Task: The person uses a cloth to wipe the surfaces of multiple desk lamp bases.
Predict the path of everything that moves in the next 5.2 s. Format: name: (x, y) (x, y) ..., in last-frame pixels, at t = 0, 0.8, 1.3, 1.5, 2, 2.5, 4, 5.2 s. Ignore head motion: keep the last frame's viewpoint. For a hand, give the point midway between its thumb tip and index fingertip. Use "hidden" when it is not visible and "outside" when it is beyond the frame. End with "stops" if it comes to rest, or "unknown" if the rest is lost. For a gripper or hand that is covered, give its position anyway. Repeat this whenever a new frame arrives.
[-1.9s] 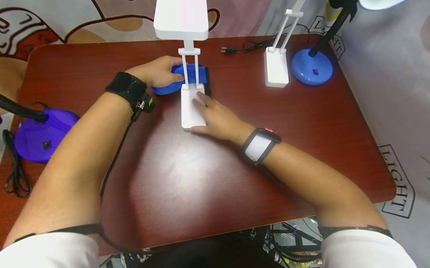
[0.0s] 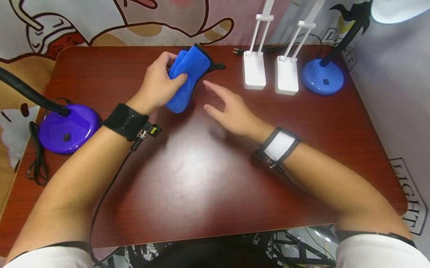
blue cloth with black trim: (189, 74) (212, 88) (217, 90) (217, 90) (217, 92) (228, 87) (204, 127) (221, 111)
purple gooseneck desk lamp: (69, 127) (69, 127) (69, 127) (73, 128) (129, 116) (196, 111) (204, 105) (204, 107)
left hand: (181, 64) (129, 89) (39, 115) (48, 117) (112, 102) (185, 97) (189, 97) (189, 96)
right hand: (206, 91) (215, 82) (219, 85) (221, 86) (220, 87) (230, 83) (205, 128) (224, 109)

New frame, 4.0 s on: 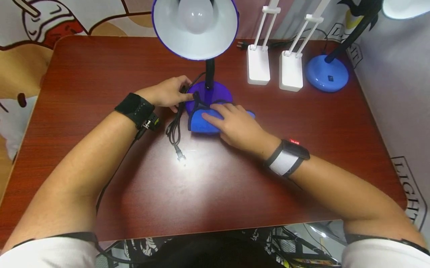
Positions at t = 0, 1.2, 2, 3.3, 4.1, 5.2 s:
blue cloth with black trim: (208, 122) (225, 105) (221, 105) (186, 84) (197, 102) (144, 83)
left hand: (192, 91) (192, 90) (187, 86) (179, 84) (189, 101) (133, 77)
right hand: (208, 123) (228, 104) (220, 106) (210, 110) (211, 112) (194, 113)

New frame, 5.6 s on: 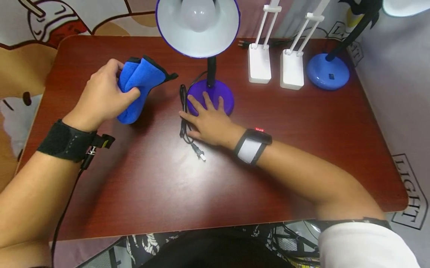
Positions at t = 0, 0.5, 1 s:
blue cloth with black trim: (140, 83) (142, 86) (152, 83)
purple gooseneck desk lamp: (210, 97) (216, 77) (217, 56)
left hand: (126, 77) (129, 79) (141, 77)
right hand: (180, 123) (191, 94) (194, 71)

